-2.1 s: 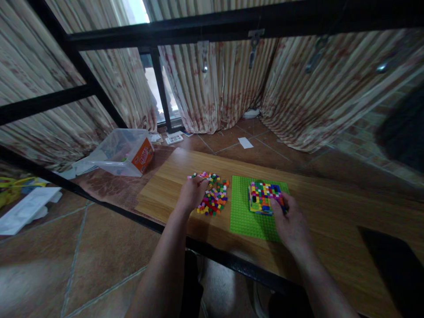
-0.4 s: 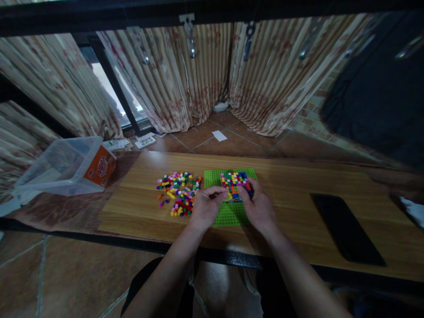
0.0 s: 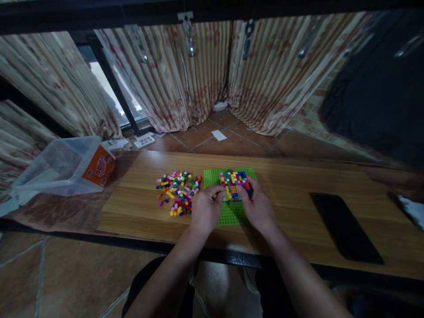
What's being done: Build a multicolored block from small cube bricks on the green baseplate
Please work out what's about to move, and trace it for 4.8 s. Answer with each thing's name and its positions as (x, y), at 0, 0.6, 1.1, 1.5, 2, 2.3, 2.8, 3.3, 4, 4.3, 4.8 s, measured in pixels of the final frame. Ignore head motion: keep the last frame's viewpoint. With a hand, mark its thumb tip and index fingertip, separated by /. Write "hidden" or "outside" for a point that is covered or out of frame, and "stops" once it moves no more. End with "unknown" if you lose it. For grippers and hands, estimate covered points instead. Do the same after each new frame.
left hand: (224, 193)/(229, 190) (223, 194)/(226, 195) (227, 192)/(224, 193) (230, 192)/(223, 192) (207, 188)/(212, 191) (165, 198)/(174, 194) (171, 195)/(173, 194) (219, 198)/(223, 200) (225, 196)/(226, 200) (225, 197)/(226, 201) (224, 197)/(224, 203)
right hand: (240, 184)/(244, 177) (240, 185)/(244, 177) (230, 188)/(245, 176) (229, 188)/(245, 177) (232, 188)/(247, 179) (237, 185)/(247, 179) (238, 185)/(246, 179) (241, 183)/(245, 179) (228, 189)/(245, 178) stops

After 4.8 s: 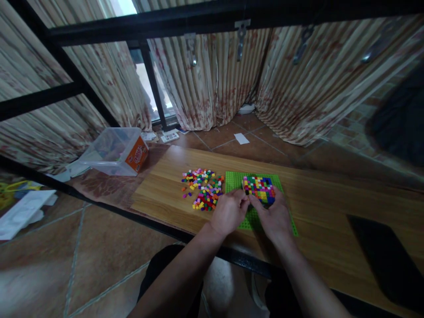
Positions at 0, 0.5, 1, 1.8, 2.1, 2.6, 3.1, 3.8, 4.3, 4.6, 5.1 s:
small yellow brick: hidden hidden hidden hidden hidden hidden hidden hidden (239, 191) (248, 194) (211, 178)
left hand: (247, 200)/(247, 206) (252, 203)/(248, 201) (244, 198)/(249, 199) (178, 183)/(181, 178) (181, 185)/(186, 182) (186, 181)/(191, 178) (190, 181)/(192, 180) (207, 181)/(207, 174) (245, 196)/(241, 190) (254, 200)/(250, 195) (213, 181)/(213, 178)
right hand: (251, 194)/(271, 186) (257, 193)/(273, 187) (260, 195)/(275, 190) (259, 194)/(274, 189) (259, 194)/(274, 189) (259, 194)/(273, 189) (259, 194)/(273, 188) (265, 191)/(270, 187) (253, 196)/(251, 189) (251, 196)/(250, 195) (270, 192)/(267, 184)

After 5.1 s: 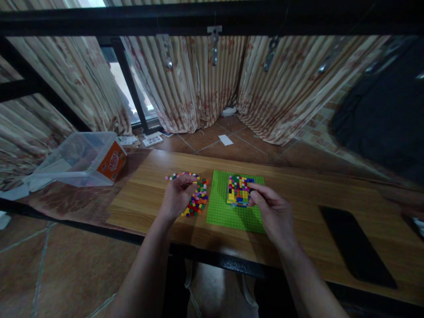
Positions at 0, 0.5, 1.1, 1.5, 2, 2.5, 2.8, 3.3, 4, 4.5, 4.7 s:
left hand: (197, 185)/(198, 183) (189, 188)/(192, 185) (230, 200)/(232, 190) (231, 198)/(236, 196) (232, 200)/(237, 195) (234, 199)/(238, 195) (234, 200)/(238, 195) (233, 200)/(236, 195) (233, 200)/(236, 195) (234, 200)/(239, 194) (234, 200)/(239, 194)
right hand: (252, 193)/(249, 185) (238, 197)/(237, 196) (234, 197)/(237, 199) (237, 197)/(237, 200) (240, 191)/(248, 186) (243, 192)/(248, 185) (242, 193)/(246, 184) stops

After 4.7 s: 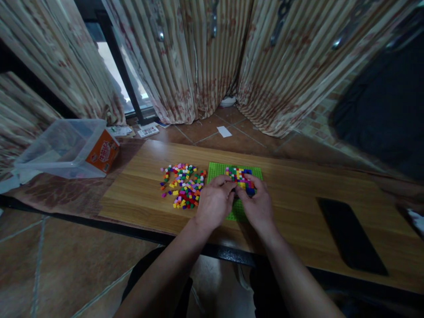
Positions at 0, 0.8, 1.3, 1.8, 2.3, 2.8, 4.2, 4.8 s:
left hand: (232, 192)/(237, 186) (230, 192)/(238, 186) (231, 190)/(238, 186) (231, 190)/(236, 186) (230, 190)/(235, 186) (227, 188)/(229, 183) (224, 195)/(227, 191) (223, 193)/(227, 188)
right hand: (239, 186)/(243, 175) (238, 187)/(243, 175) (239, 187)/(243, 175) (238, 187)/(242, 174) (239, 186)/(242, 174) (249, 186)/(245, 179) (235, 191)/(250, 170) (239, 192)/(234, 185)

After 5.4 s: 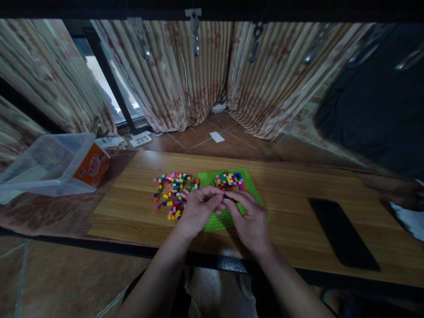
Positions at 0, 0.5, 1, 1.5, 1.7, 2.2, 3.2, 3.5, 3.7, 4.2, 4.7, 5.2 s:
green studded baseplate: (230, 196) (227, 197) (234, 199) (243, 199) (243, 199) (244, 200) (242, 199) (248, 201) (250, 202) (247, 207) (246, 209) (243, 211)
multicolored brick block: (231, 186) (230, 187) (234, 188) (243, 188) (244, 189) (245, 190) (244, 190) (246, 193) (248, 196) (246, 200) (244, 199) (241, 204)
small black brick: (223, 197) (234, 197) (239, 198) (255, 198) (257, 199) (257, 200) hidden hidden hidden hidden hidden hidden
left hand: (227, 196)/(225, 197) (215, 196)/(219, 180) (229, 206)/(228, 177) (243, 206)/(232, 181) (245, 207)/(231, 182) (245, 206)/(232, 184) (243, 207)/(232, 186) (240, 206)/(234, 188) (237, 212)/(238, 200) (226, 188)/(226, 183) (226, 189)/(223, 179) (177, 183)/(180, 179)
right hand: (227, 200)/(223, 195) (239, 200)/(236, 196) (245, 203)/(242, 200) (261, 202)/(258, 200) (262, 202)/(259, 200) (262, 203)/(258, 200) (260, 212)/(253, 200) (272, 199)/(270, 189) (269, 193)/(263, 189) (270, 182)/(267, 178) (231, 189)/(235, 178) (226, 194)/(233, 185)

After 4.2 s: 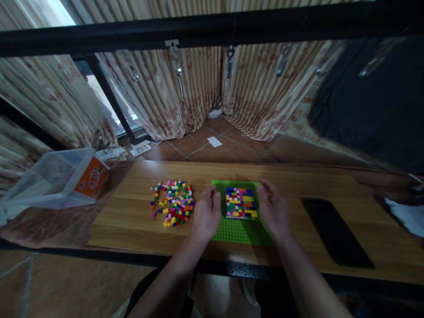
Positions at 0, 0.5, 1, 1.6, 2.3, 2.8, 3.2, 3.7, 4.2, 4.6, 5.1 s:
small green brick: hidden hidden hidden hidden hidden hidden hidden (190, 187) (220, 189) (223, 190) (246, 182)
small orange brick: hidden hidden hidden hidden hidden hidden hidden (186, 186) (217, 189) (218, 191) (221, 190)
left hand: (217, 193)/(218, 189) (217, 194)/(214, 184) (171, 190)/(175, 187) (191, 195)/(194, 194) (176, 199)/(184, 188) (173, 197)/(182, 188) (176, 192)/(181, 185) (190, 188)/(189, 184) (221, 192)/(218, 186) (222, 196)/(220, 190) (221, 190)/(223, 189)
right hand: (259, 185)/(258, 181) (224, 194)/(229, 183) (219, 198)/(227, 189) (220, 199)/(227, 193) (219, 199)/(226, 194) (219, 198)/(226, 193) (219, 198)/(226, 193) (221, 194)/(224, 189) (221, 192)/(218, 189) (222, 192)/(221, 191) (247, 181)/(245, 184)

